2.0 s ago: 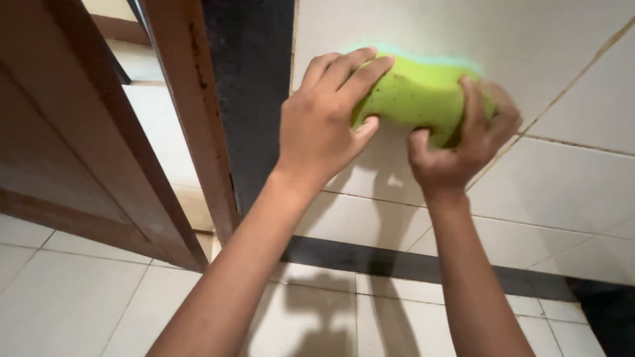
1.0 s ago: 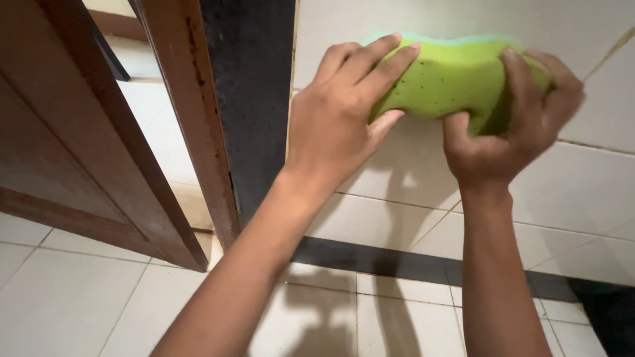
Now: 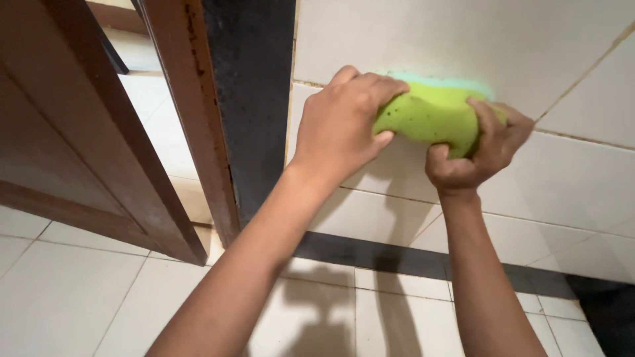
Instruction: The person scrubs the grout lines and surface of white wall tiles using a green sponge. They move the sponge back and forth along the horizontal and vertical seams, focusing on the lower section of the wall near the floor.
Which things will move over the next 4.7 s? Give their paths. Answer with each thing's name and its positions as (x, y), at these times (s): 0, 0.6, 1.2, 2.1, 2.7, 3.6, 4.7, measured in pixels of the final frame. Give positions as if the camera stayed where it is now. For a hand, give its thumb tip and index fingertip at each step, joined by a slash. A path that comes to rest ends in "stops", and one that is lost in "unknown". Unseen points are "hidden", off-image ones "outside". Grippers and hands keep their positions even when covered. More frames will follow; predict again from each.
green sponge: (435, 115) (415, 125) (411, 124) (400, 131) (397, 129) (401, 123) (395, 131)
left hand: (387, 129)/(403, 88) (374, 135)/(390, 99) (372, 132)/(381, 102) (363, 140)/(369, 108) (361, 138)/(367, 104) (366, 130)/(374, 95) (371, 137)/(376, 108)
right hand: (446, 142)/(468, 106) (430, 147)/(448, 129) (423, 144)/(445, 122) (392, 149)/(425, 127) (391, 146)/(423, 122) (394, 142)/(431, 118) (394, 148)/(427, 126)

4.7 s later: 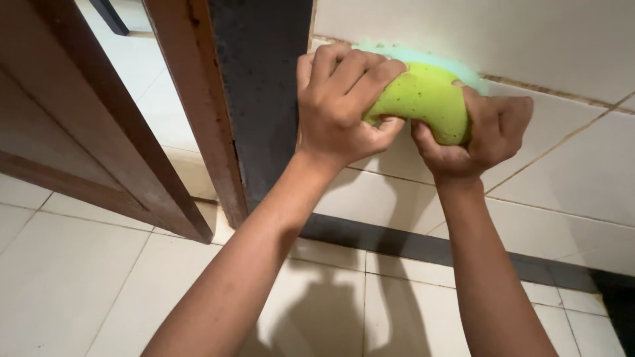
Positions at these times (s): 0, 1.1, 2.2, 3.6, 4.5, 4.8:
green sponge: (419, 95) (417, 90) (411, 92) (412, 89) (419, 88) (420, 79)
left hand: (391, 103)/(400, 67) (388, 95)/(393, 66) (380, 97)/(385, 65) (387, 92)/(389, 67) (383, 96)/(394, 57) (391, 86)/(397, 51)
right hand: (415, 116)/(456, 90) (405, 104)/(438, 93) (407, 110)/(444, 96) (400, 104)/(439, 89) (417, 106)/(452, 87) (418, 103)/(451, 79)

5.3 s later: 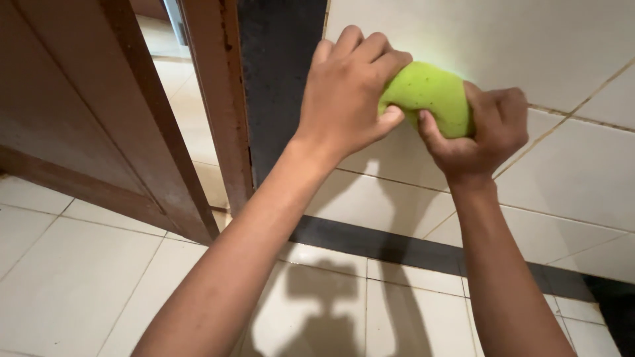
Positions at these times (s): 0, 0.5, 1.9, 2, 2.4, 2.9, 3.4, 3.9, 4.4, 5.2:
green sponge: (427, 92) (420, 102) (420, 104) (421, 107) (421, 112) (423, 118) (424, 109) (424, 110) (425, 111) (419, 104)
left hand: (396, 102)/(406, 62) (391, 111)/(398, 77) (394, 114)/(398, 82) (396, 119)/(398, 86) (393, 121)/(397, 89) (399, 125)/(401, 94) (395, 117)/(400, 83) (398, 119)/(398, 88) (400, 120)/(397, 90) (394, 111)/(390, 81)
right hand: (427, 112)/(458, 89) (419, 117)/(447, 97) (422, 121)/(449, 101) (417, 121)/(446, 102) (422, 126)/(450, 110) (417, 131)/(448, 112) (417, 123)/(452, 106) (416, 121)/(447, 107) (415, 122)/(449, 108) (415, 124)/(444, 103)

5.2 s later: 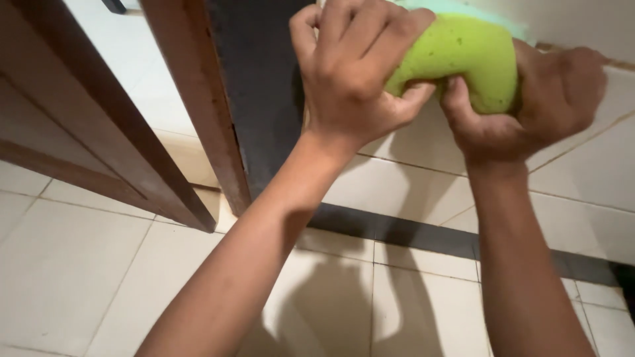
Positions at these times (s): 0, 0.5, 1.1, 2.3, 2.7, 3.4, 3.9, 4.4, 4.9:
green sponge: (461, 52) (465, 57) (450, 57) (453, 54) (443, 61) (448, 53) (437, 60) (443, 56) (447, 58)
left hand: (425, 65)/(424, 16) (438, 65)/(431, 27) (419, 65)/(421, 30) (421, 60)/(421, 26) (416, 69)/(411, 37) (418, 59)/(413, 28) (405, 72)/(403, 42) (415, 60)/(407, 31) (426, 61)/(410, 34)
right hand: (451, 82)/(495, 50) (455, 77)/(492, 53) (439, 78)/(484, 58) (437, 66)/(481, 55) (434, 73)/(470, 65) (438, 68)/(474, 62) (430, 74)/(464, 75) (437, 77)/(466, 79) (440, 80)/(475, 72)

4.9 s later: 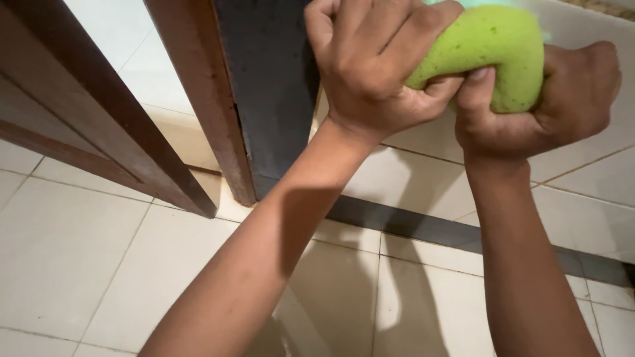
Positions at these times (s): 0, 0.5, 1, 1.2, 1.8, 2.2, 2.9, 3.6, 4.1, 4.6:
green sponge: (488, 44) (481, 48) (479, 49) (481, 50) (461, 61) (478, 49) (486, 51) (476, 62) (482, 54) (466, 73)
left hand: (467, 46)/(456, 12) (460, 50)/(447, 18) (453, 53)/(450, 19) (469, 51)/(450, 18) (437, 72)/(434, 33) (449, 50)/(448, 14) (451, 62)/(459, 15) (443, 72)/(447, 36) (452, 58)/(451, 29) (432, 86)/(434, 48)
right hand: (474, 69)/(513, 62) (468, 67)/(500, 71) (463, 64)/(497, 72) (463, 68)/(501, 73) (450, 81)/(488, 85) (461, 68)/(506, 68) (471, 73)/(511, 67) (462, 85)/(505, 81) (468, 74)/(504, 73) (458, 93)/(498, 90)

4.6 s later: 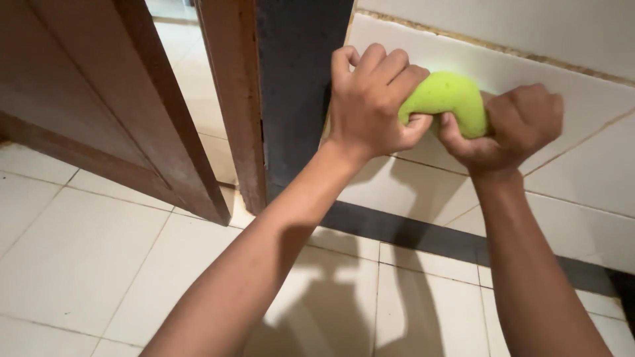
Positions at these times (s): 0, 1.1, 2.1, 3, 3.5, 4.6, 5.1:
green sponge: (449, 96) (455, 97) (445, 94) (439, 89) (447, 84) (449, 83) (492, 79)
left hand: (420, 107)/(421, 76) (426, 104)/(428, 75) (426, 97)/(415, 74) (411, 97)/(407, 78) (416, 91)/(416, 72) (417, 94)/(418, 67) (455, 95)/(454, 57)
right hand: (443, 113)/(476, 111) (453, 114)/(485, 105) (443, 109)/(469, 97) (433, 103)/(464, 101) (446, 102)/(471, 94) (449, 100)/(474, 94) (497, 92)/(527, 86)

